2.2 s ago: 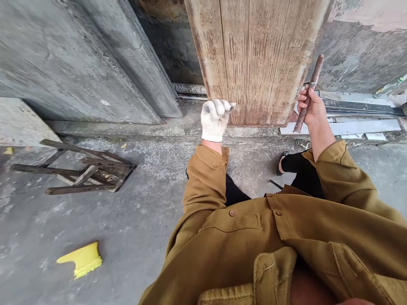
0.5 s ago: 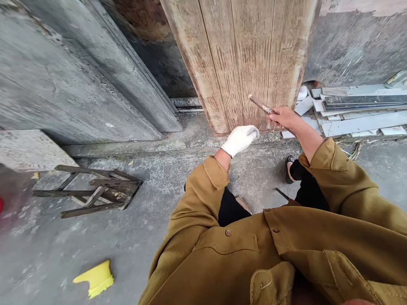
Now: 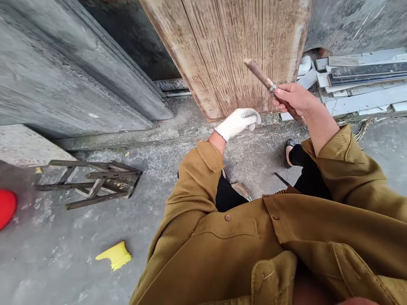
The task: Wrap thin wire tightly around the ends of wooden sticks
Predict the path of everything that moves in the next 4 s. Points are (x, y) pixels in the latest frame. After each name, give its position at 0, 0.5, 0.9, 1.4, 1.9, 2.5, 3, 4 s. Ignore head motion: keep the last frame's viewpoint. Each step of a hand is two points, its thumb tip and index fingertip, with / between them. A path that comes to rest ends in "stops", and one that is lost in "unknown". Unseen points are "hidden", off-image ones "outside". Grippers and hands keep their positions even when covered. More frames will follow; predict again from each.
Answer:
wooden stick wrapped with wire: (273, 90) (278, 116) (278, 82) (265, 90) (273, 140) (258, 97) (293, 69) (273, 82)
left hand: (258, 121)/(260, 124) (262, 136)/(261, 133) (264, 133)/(266, 129) (260, 111)/(261, 112) (255, 133)/(255, 135) (265, 125)/(262, 132) (254, 126)/(254, 130) unknown
right hand: (268, 93)/(272, 100) (282, 126)/(276, 119) (278, 87)/(268, 84) (261, 92)/(261, 95) (265, 126)/(276, 131) (255, 90)/(256, 102) (290, 70)/(286, 77) (270, 81)/(268, 89)

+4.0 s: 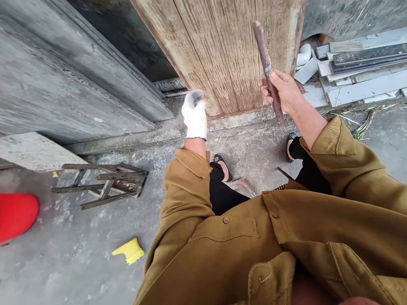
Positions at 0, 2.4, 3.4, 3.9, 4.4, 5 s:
wooden stick wrapped with wire: (268, 71) (276, 75) (271, 146) (270, 106) (268, 111) (267, 147)
right hand: (265, 70)/(264, 80) (268, 84)/(270, 84) (276, 144)/(279, 146) (272, 111)/(276, 116) (267, 125)/(273, 128) (272, 148)/(278, 149)

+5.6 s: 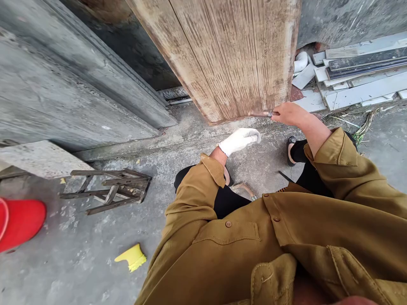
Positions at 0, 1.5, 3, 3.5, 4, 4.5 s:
wooden stick wrapped with wire: (270, 115) (271, 96) (268, 119) (269, 138) (264, 118) (266, 127)
left hand: (259, 139)/(258, 142) (258, 134)/(257, 138) (262, 135)/(259, 140) (260, 143)/(258, 147) (265, 133)/(263, 139) (260, 137)/(259, 140)
right hand: (273, 120)/(276, 121) (268, 102)/(270, 110) (267, 127)/(271, 130) (272, 140)/(277, 140) (261, 121)/(268, 127) (268, 130)/(272, 131)

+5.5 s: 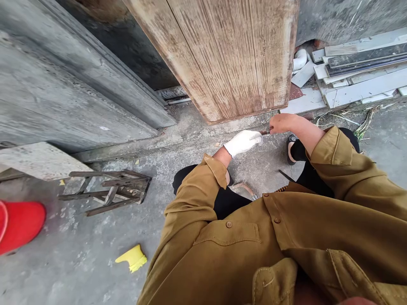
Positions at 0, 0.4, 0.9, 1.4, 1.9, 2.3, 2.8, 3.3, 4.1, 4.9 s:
wooden stick wrapped with wire: (268, 132) (261, 115) (268, 144) (265, 105) (266, 145) (270, 96) (264, 147) (268, 129) (267, 126) (266, 110)
left hand: (261, 140)/(259, 145) (257, 132)/(256, 139) (256, 141)/(255, 143) (262, 131)/(259, 138) (253, 141)/(252, 143) (260, 130)/(259, 137) (255, 134)/(253, 138) (259, 135)/(258, 140) (264, 139)/(260, 145) (266, 133)/(263, 141)
right hand: (271, 133)/(275, 133) (260, 120)/(266, 126) (272, 146)/(276, 146) (261, 109)/(268, 114) (271, 147)/(275, 147) (265, 101)/(269, 110) (271, 150)/(276, 149) (270, 132)/(274, 133) (269, 128)/(273, 129) (267, 115)/(272, 117)

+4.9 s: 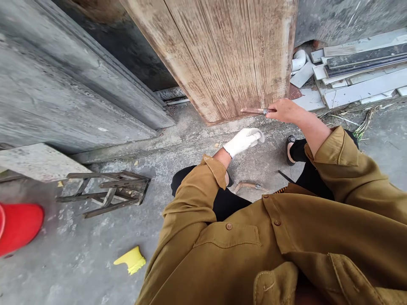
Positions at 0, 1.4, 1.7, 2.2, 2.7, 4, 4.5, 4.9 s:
wooden stick wrapped with wire: (265, 111) (264, 96) (268, 141) (258, 86) (259, 94) (267, 139) (272, 92) (264, 141)
rusty curved sickle blade: (247, 184) (247, 184) (246, 167) (246, 160) (246, 160) (253, 152) (254, 152) (251, 156)
left hand: (265, 134)/(263, 141) (265, 139)/(262, 145) (252, 136)/(249, 140) (261, 124)/(256, 132) (249, 113)/(248, 122) (256, 119)/(254, 126) (261, 127)/(258, 134) (251, 119)/(248, 125)
right hand: (267, 115)/(272, 118) (260, 100)/(264, 109) (273, 144)/(277, 143) (255, 90)/(262, 97) (256, 100)/(266, 106) (274, 140)/(279, 140) (272, 96)/(275, 101) (271, 145)/(275, 145)

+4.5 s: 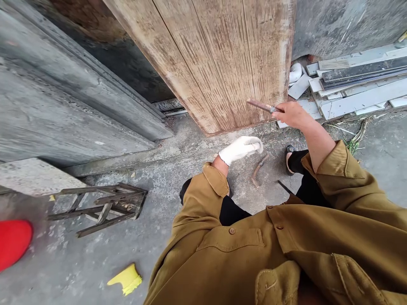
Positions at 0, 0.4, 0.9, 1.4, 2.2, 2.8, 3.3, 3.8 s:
wooden stick wrapped with wire: (272, 109) (266, 158) (270, 116) (266, 129) (266, 139) (266, 158) (268, 107) (264, 140)
rusty curved sickle blade: (256, 170) (253, 174) (252, 173) (252, 173) (252, 173) (252, 176) (249, 176) (249, 176)
left hand: (263, 146)/(260, 152) (252, 138)/(249, 142) (262, 145)/(258, 150) (253, 138)/(251, 142) (260, 143)/(256, 148) (255, 143)/(252, 146) (263, 147)/(261, 152) (253, 145)/(252, 150)
right hand: (272, 113)/(275, 118) (273, 163)/(277, 162) (273, 120)/(276, 123) (265, 138)/(270, 140) (267, 147)/(272, 148) (271, 160)/(276, 159) (265, 113)/(270, 119) (265, 148)/(270, 149)

